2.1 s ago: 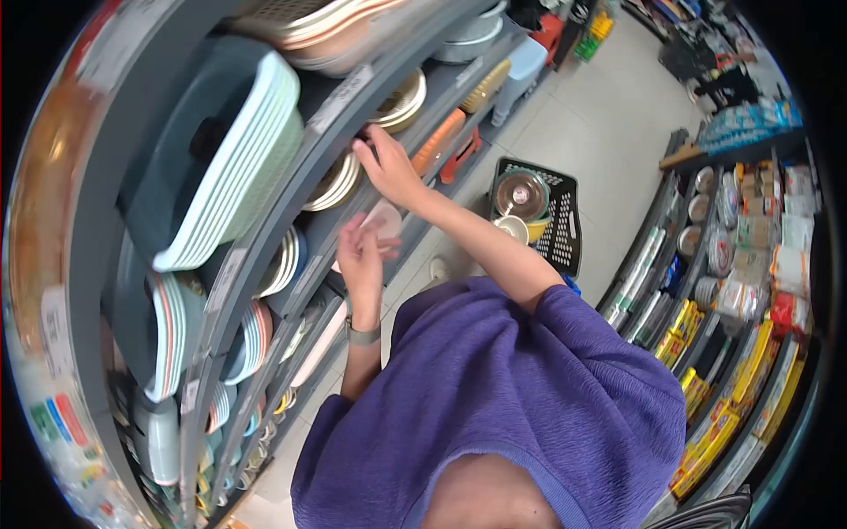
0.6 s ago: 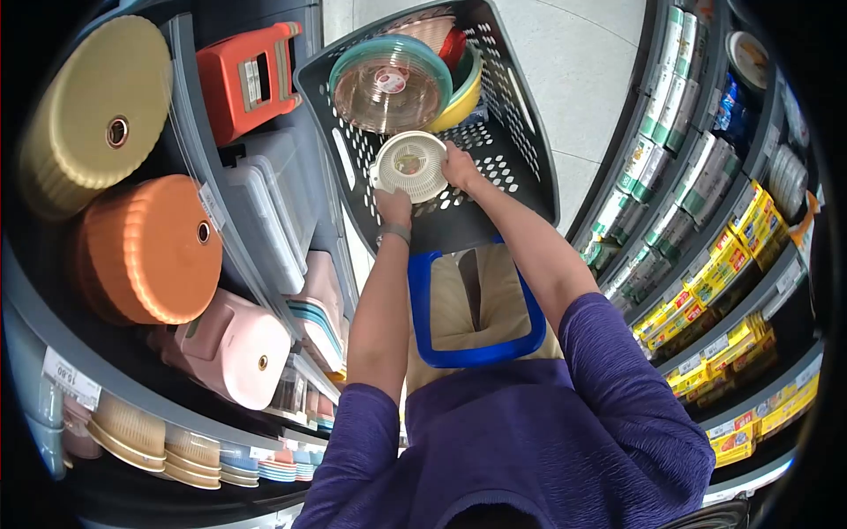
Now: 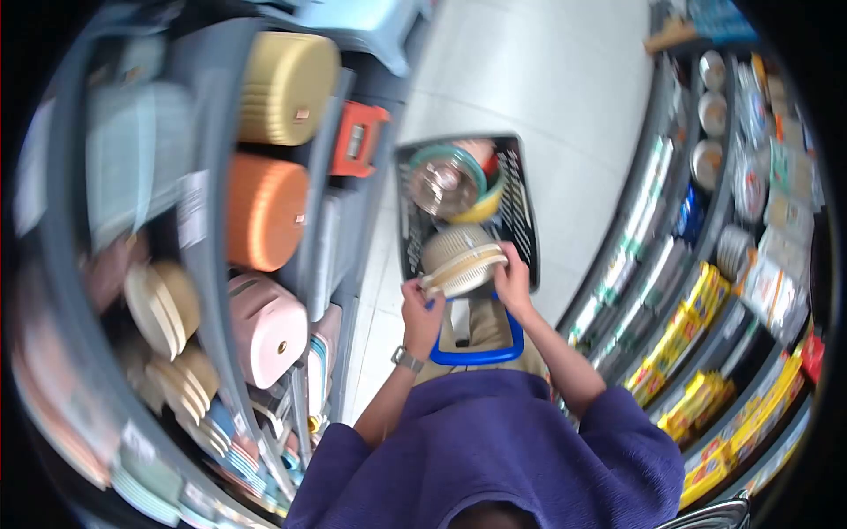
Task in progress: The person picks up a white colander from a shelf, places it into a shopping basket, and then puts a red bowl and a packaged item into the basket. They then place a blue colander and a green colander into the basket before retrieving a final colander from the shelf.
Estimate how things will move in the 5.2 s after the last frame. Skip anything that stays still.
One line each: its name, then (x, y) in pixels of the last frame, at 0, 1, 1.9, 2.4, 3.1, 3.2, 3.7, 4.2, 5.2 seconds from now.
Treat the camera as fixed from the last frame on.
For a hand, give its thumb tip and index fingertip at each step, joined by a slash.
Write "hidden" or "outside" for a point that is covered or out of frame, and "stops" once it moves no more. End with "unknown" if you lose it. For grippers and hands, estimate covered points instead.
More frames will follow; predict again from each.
white round colander: (461, 261) (143, 429) (146, 382) (147, 380) (141, 404) (139, 406) (233, 424) (326, 396) (144, 400)
left hand: (440, 292)/(421, 283) (165, 434)/(160, 413) (168, 383)/(154, 369) (175, 387)/(163, 366) (190, 411)/(159, 390) (191, 416)/(161, 394) (244, 421)/(213, 394) (216, 414)/(222, 382) (163, 353)/(184, 345)
right hand: (502, 261)/(496, 245) (152, 398)/(128, 368) (114, 324)/(112, 305) (126, 342)/(120, 304) (131, 376)/(116, 337) (136, 386)/(122, 341) (286, 438)/(301, 405) (373, 391)/(359, 360) (152, 420)/(160, 356)

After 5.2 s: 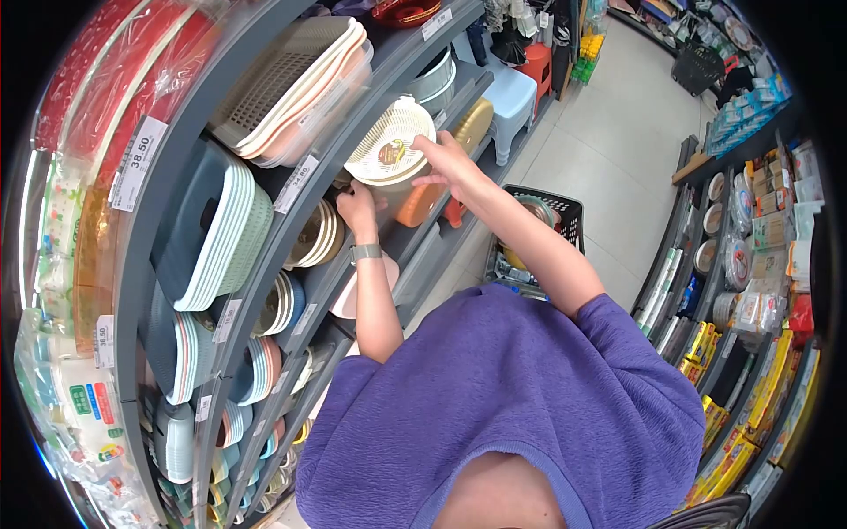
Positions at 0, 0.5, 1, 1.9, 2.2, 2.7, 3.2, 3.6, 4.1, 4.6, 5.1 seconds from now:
white round colander: (390, 145) (361, 156) (360, 159) (355, 152) stops
black shopping basket with blue handle: (543, 238) (543, 238) (543, 238) (543, 238) (553, 247) (556, 244) (552, 241) (552, 236) (558, 227) (562, 207) (568, 203)
left hand: (354, 176)/(369, 186) (350, 183)/(366, 188) (350, 186)/(357, 201) (451, 273)/(444, 270) (496, 277)/(488, 270) (526, 310)/(527, 298) (506, 298)/(519, 287) (504, 288)/(504, 287) (512, 270)/(511, 268) (524, 244)/(522, 244) (525, 240)/(524, 239)
right hand: (413, 143)/(426, 140) (365, 136)/(382, 140) (359, 159)/(382, 133) (541, 283)/(543, 283) (559, 297)/(557, 299) (547, 302)/(550, 308) (543, 299)/(547, 307) (543, 290)/(544, 298) (548, 273)/(549, 283) (558, 251)/(565, 255) (568, 251)/(572, 258)

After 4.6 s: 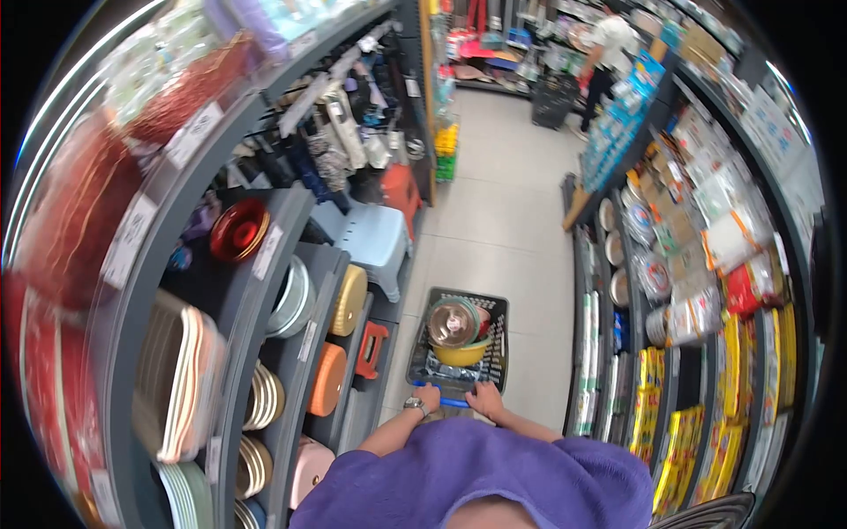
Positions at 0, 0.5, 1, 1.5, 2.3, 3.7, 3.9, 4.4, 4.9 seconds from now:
black shopping basket with blue handle: (459, 343) (464, 335) (463, 336) (466, 333) (473, 331) (458, 323) (464, 325) stops
red bowl with gold rim: (483, 324) (483, 324) (483, 324) (483, 324) (483, 324) (483, 324) (483, 324) (483, 324) (492, 298)
left hand: (434, 397)/(433, 396) (434, 394)/(433, 391) (436, 390)/(435, 389) (435, 392)/(434, 388) (425, 397)/(425, 388) (450, 370)/(432, 375) (442, 350)/(435, 354) (441, 349)/(438, 351) (465, 355)/(462, 357)
right hand: (467, 394)/(476, 391) (478, 387)/(484, 389) (480, 387)/(483, 390) (472, 386)/(479, 391) (474, 387)/(473, 390) (481, 381)/(482, 389) (486, 375)/(489, 380) (477, 351)/(477, 356) (487, 318)/(492, 324)

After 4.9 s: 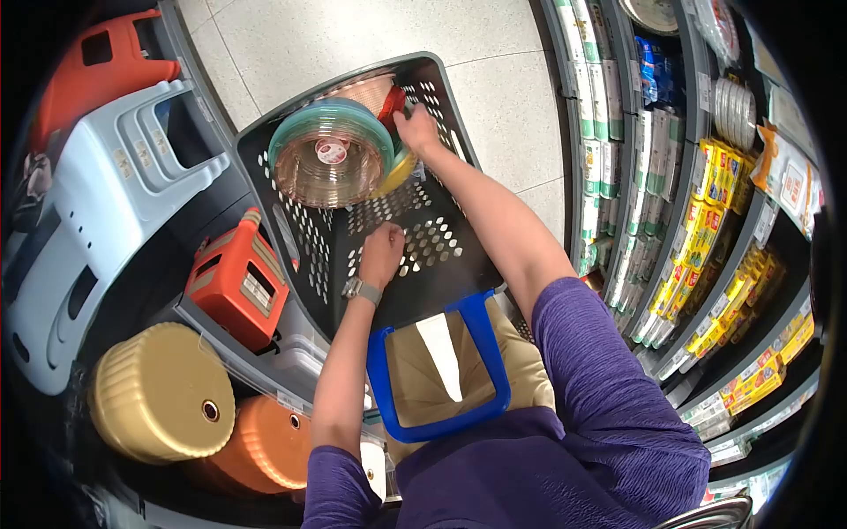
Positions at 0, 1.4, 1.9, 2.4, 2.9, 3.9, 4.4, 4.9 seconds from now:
red bowl with gold rim: (393, 106) (397, 118) (405, 117) (438, 342) outside hidden hidden hidden
left hand: (400, 232)/(397, 232) (384, 232)/(385, 231) (396, 227)/(396, 225) (389, 366)/(380, 338) outside unknown
right hand: (396, 113)/(410, 112) (385, 107)/(386, 95) (426, 118)/(411, 82) (486, 367)/(484, 331) outside unknown

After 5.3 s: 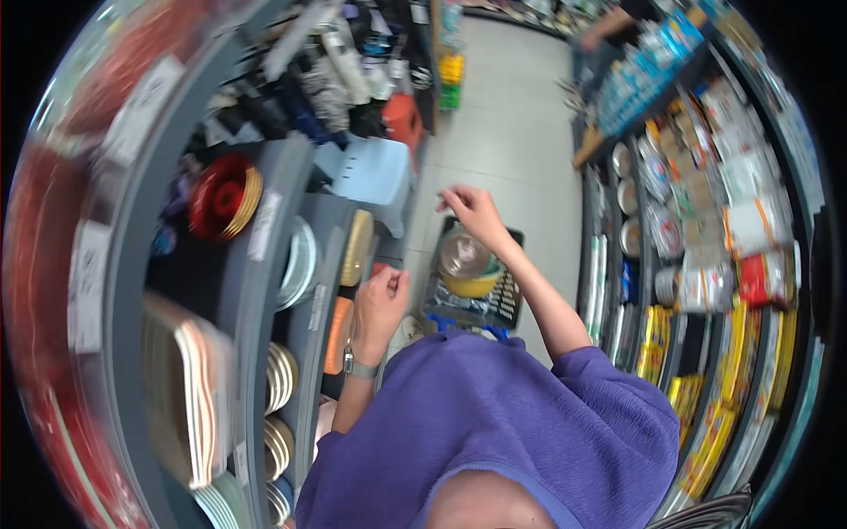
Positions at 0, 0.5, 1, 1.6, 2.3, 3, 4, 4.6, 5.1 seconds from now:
black shopping basket with blue handle: (476, 278) (479, 276) (479, 268) (483, 227) (483, 194) (491, 193) (474, 217) stops
left hand: (409, 275)/(403, 282) (456, 339)/(453, 330) (465, 329)/(461, 322) (476, 272)/(469, 268) (479, 230)/(468, 234) (469, 218)/(462, 222) (451, 240)/(451, 236) (445, 257)/(444, 251) (449, 249)/(448, 243)
right hand: (445, 194)/(444, 202) (494, 349)/(497, 341) (501, 339)/(504, 331) (510, 280)/(514, 271) (523, 226)/(527, 230) (514, 224)/(516, 229) (487, 243)/(488, 235) (485, 243)/(484, 236) (483, 232)/(480, 229)

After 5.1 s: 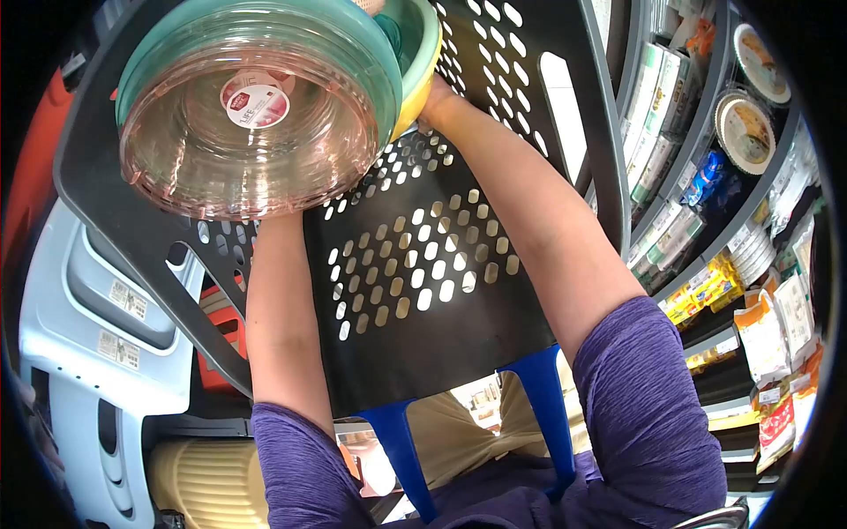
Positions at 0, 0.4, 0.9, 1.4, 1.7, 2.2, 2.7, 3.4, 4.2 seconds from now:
gray plastic-wrapped packaged item: hidden hidden hidden (372, 181) (403, 185) (448, 144) (484, 163) (480, 167) (479, 175)
left hand: (325, 163)/(311, 137) (325, 171)/(313, 142) (336, 175)/(324, 141) (361, 192)/(340, 150) (402, 209)/(356, 170) (451, 226)/(438, 195) (329, 159)/(319, 132) (363, 157)/(340, 127) (347, 207)/(315, 191)
right hand: (390, 78)/(378, 64) (390, 78)/(376, 62) (402, 91)/(391, 68) (414, 114)/(407, 90) (401, 150)/(408, 128) (415, 169)/(435, 136) (409, 176)/(410, 130) (408, 172)/(410, 122) (393, 224)/(395, 169)

